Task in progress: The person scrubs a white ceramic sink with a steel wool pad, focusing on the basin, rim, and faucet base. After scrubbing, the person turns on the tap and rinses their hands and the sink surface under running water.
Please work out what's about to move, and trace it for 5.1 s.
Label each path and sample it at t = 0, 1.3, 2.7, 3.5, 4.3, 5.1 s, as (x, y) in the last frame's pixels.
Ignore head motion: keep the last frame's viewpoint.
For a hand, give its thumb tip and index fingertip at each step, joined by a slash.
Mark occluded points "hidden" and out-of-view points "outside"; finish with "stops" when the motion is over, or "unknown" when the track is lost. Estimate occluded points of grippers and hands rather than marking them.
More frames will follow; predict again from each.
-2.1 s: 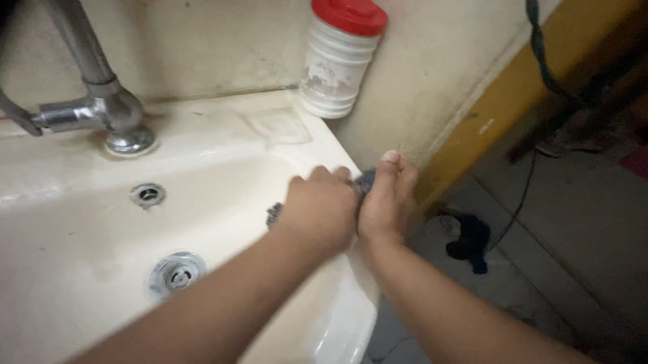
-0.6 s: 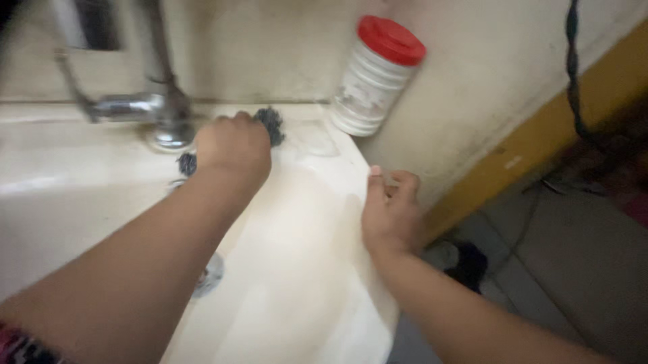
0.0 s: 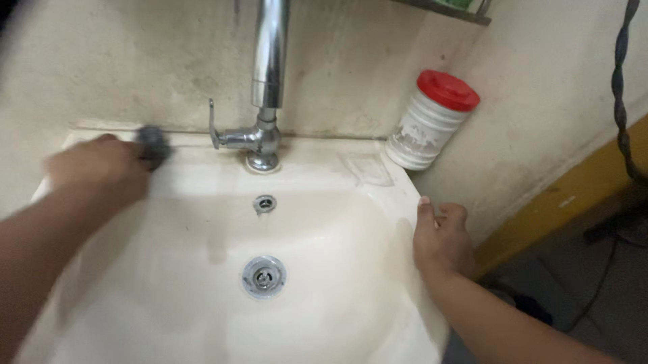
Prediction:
grey steel wool pad: (148, 149) (86, 168) (162, 362) (326, 302) (329, 315) (322, 282)
left hand: (134, 170)/(125, 160) (89, 186)/(72, 190) (185, 359)/(154, 338) (338, 299)/(327, 293) (343, 306)/(325, 306) (335, 277)/(325, 271)
right hand: (423, 203)/(444, 209) (420, 205)/(440, 213) (404, 256)/(432, 239) (408, 254)/(436, 236) (405, 255)/(430, 237) (408, 252)/(430, 236)

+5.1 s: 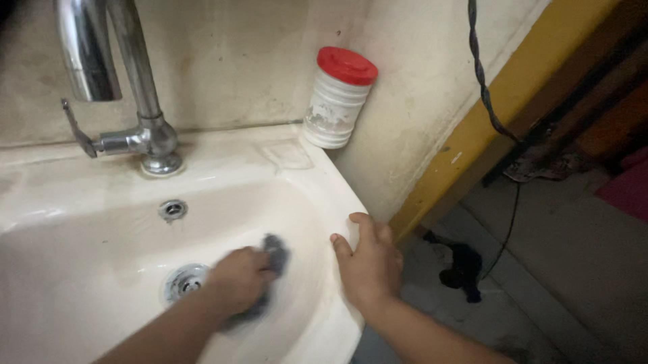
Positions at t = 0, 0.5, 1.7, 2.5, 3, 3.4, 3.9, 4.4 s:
grey steel wool pad: (259, 285) hidden (165, 357) outside (307, 193) (303, 289) (302, 203) (296, 176)
left hand: (271, 277)/(262, 273) (58, 328)/(47, 312) (196, 330)/(185, 325) (253, 351)/(223, 351) (307, 196)/(299, 178) (313, 284)/(313, 271) (292, 220)/(292, 209) (282, 202)/(283, 188)
right hand: (335, 239)/(356, 218) (335, 241)/(355, 221) (339, 233)/(352, 216) (336, 236)/(347, 221) (350, 233)/(351, 221) stops

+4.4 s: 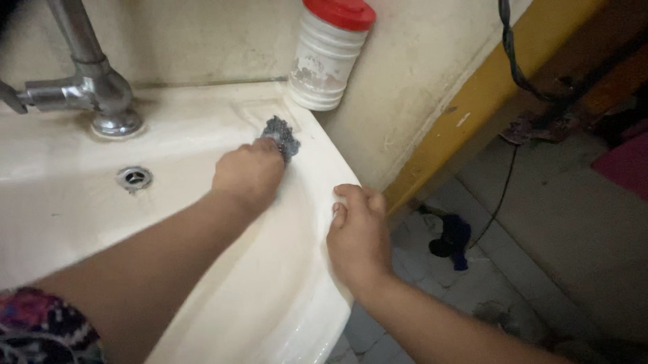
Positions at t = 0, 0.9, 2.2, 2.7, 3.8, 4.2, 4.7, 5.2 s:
grey steel wool pad: (278, 144) (289, 142) (248, 224) outside outside (214, 287) (262, 294) outside
left hand: (263, 173)/(264, 157) (286, 157)/(284, 150) (229, 232)/(229, 234) (38, 347)/(14, 335) outside/(21, 361) (200, 253)/(194, 249) (278, 271)/(275, 242) outside
right hand: (337, 207)/(337, 191) (338, 208)/(339, 194) (335, 206)/(331, 189) (338, 207)/(333, 187) (341, 209)/(335, 189) (350, 206)/(345, 191) (351, 202)/(343, 184) (341, 203)/(335, 186)

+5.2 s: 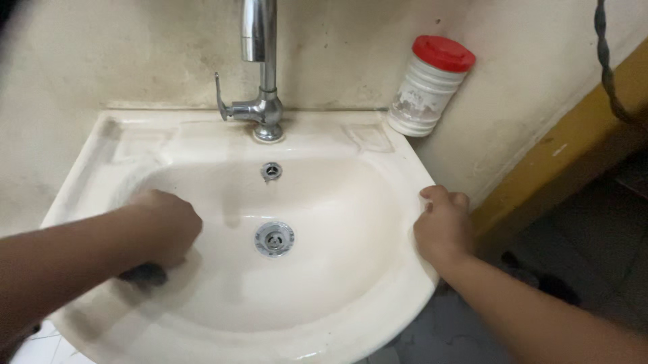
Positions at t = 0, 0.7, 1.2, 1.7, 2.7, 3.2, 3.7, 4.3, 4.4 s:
grey steel wool pad: (145, 271) (359, 290) (193, 317) (210, 340) (280, 308) (297, 300) (241, 235) (179, 164) (199, 157)
left hand: (178, 263)/(171, 250) (372, 267)/(361, 268) (227, 297)/(203, 294) (226, 295)/(200, 295) (133, 286)/(145, 275) (113, 237)/(127, 221) (112, 177)/(92, 167) (158, 221)/(94, 165) (160, 223)/(96, 166)
right hand: (430, 211)/(425, 197) (433, 208)/(426, 193) (432, 209)/(426, 195) (284, 246)/(270, 251) (286, 320)/(281, 312) (312, 308)/(306, 299) (122, 242)/(111, 218) (175, 176)/(150, 163) (168, 165)/(148, 154)

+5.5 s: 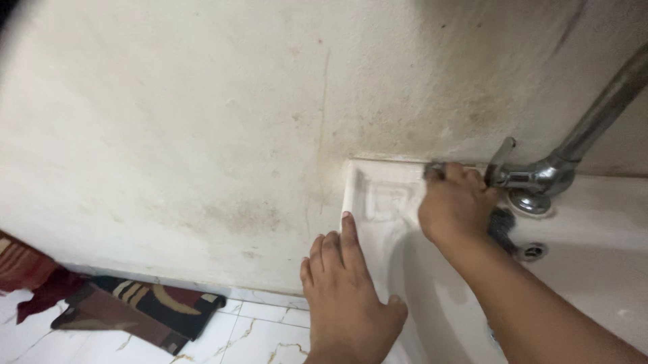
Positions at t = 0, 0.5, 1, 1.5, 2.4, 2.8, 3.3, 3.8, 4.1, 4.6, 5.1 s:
grey steel wool pad: (486, 214) (406, 223) (418, 227) (428, 206) (548, 256) (539, 261) (525, 259) (460, 248) (468, 241) (561, 255) (495, 242)
left hand: (393, 302)/(341, 217) (394, 291)/(335, 209) (402, 296)/(337, 210) (397, 303)/(335, 216) (384, 301)/(316, 225) (380, 297)/(308, 223) (385, 293)/(322, 219) (375, 293)/(337, 235) (380, 291)/(337, 240) (376, 293)/(335, 240) (383, 285)/(341, 233)
right hand: (436, 197)/(432, 173) (343, 215)/(336, 211) (353, 246)/(340, 232) (415, 220)/(397, 196) (556, 245)/(537, 225) (558, 253)/(539, 229) (540, 249)/(513, 217) (453, 217)/(451, 205) (470, 227)/(463, 215) (578, 247)/(563, 223) (495, 227)/(489, 210)

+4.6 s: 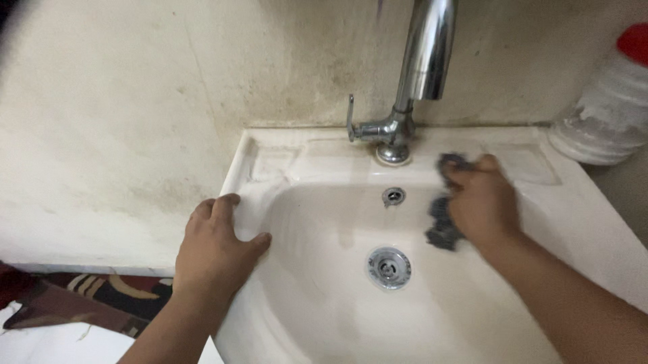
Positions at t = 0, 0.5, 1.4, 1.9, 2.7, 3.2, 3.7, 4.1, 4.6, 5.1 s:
grey steel wool pad: (447, 202) (384, 195) (387, 194) (475, 202) (491, 209) (353, 195) (482, 149) (474, 158) (474, 165) (447, 168)
left hand: (267, 243)/(234, 203) (272, 236)/(239, 196) (269, 230)/(240, 192) (269, 237)/(242, 196) stops
right hand: (458, 193)/(447, 175) (380, 181)/(378, 167) (391, 181)/(370, 160) (480, 189)/(480, 164) (485, 190)/(481, 168) (355, 184)/(346, 166) (431, 150)/(417, 145) (427, 155)/(416, 154) (436, 168)/(421, 165) (416, 164)/(418, 155)

